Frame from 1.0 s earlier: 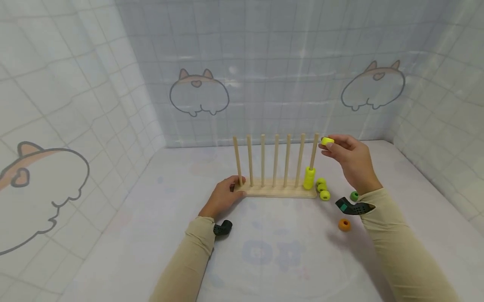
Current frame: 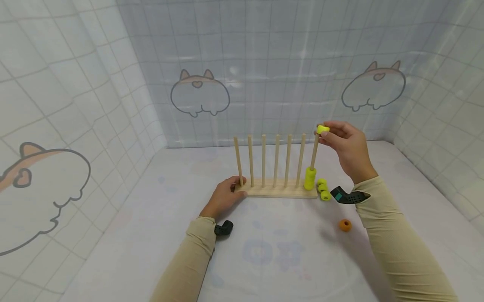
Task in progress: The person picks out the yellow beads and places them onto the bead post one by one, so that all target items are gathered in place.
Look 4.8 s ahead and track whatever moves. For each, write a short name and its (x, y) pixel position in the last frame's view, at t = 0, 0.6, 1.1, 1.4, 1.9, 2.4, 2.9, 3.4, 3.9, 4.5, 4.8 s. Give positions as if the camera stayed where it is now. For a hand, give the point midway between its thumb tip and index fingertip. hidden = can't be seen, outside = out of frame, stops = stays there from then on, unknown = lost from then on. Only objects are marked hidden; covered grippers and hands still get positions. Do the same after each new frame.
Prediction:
yellow bead: (323, 129) (320, 130) (318, 135) (312, 166) stops
right hand: (317, 128) (313, 130) (311, 134) (313, 136) (319, 144) (321, 155) (320, 164) (317, 174) (316, 180) stops

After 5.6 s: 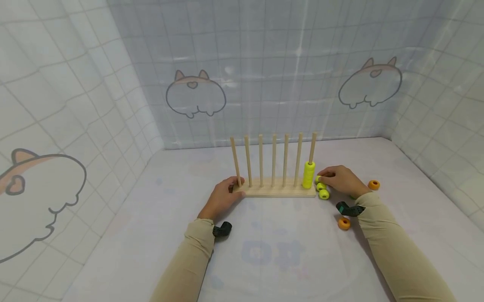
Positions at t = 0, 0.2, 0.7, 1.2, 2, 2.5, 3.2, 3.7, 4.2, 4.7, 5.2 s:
yellow bead: (319, 180) (319, 179) (318, 178) (321, 174) (324, 163) (326, 159) (326, 155) (326, 147) (324, 136) (322, 131) (317, 127)
right hand: (313, 178) (313, 178) (314, 177) (316, 173) (320, 161) (321, 157) (319, 151) (319, 143) (317, 134) (315, 128) (311, 125)

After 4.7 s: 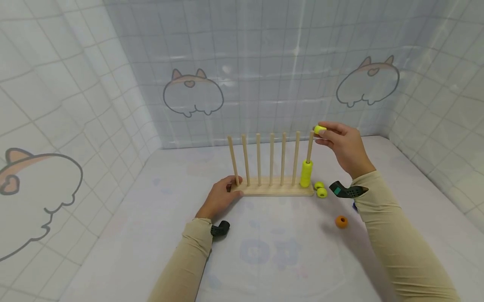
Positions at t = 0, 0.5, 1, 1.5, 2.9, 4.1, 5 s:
yellow bead: (320, 130) (315, 126) (312, 127) (311, 133) (309, 159) stops
right hand: (313, 127) (309, 124) (305, 125) (304, 129) (315, 142) (315, 173) (311, 183)

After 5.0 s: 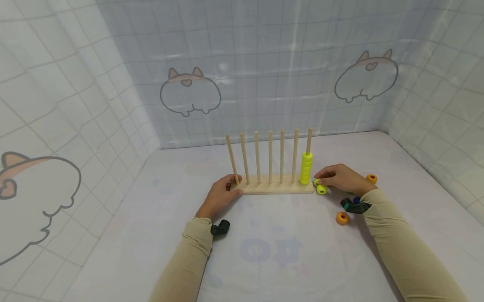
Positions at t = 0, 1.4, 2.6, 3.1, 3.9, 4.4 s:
yellow bead: (318, 182) (323, 172) (331, 155) (333, 148) (323, 130) (321, 124)
right hand: (311, 180) (318, 169) (323, 155) (325, 146) (317, 128) (314, 121)

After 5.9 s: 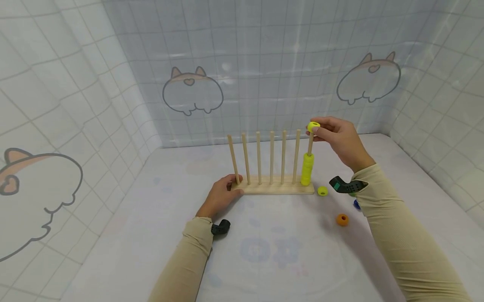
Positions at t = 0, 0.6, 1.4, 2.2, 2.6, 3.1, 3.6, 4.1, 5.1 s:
yellow bead: (313, 127) (310, 152) stops
yellow bead: (322, 191) (322, 191) (322, 191) (322, 191) (321, 190) (319, 191) (319, 190) (318, 191) (322, 176)
right hand: (306, 124) (308, 127) (317, 163) (317, 187) (316, 190) (314, 192) (313, 192) (313, 192) (316, 178)

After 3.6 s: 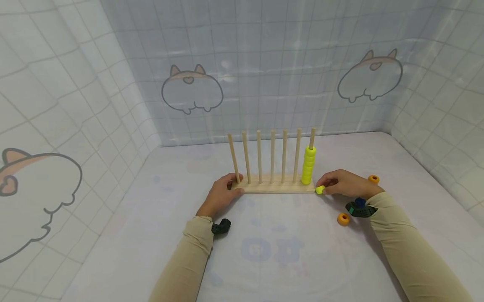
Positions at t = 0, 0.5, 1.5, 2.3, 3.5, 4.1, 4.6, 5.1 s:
yellow bead: (320, 190) (320, 191) (324, 175) (327, 169) (332, 162) (333, 157) (332, 152) (332, 142)
right hand: (314, 191) (314, 191) (317, 178) (319, 170) (325, 161) (326, 155) (325, 150) (324, 140)

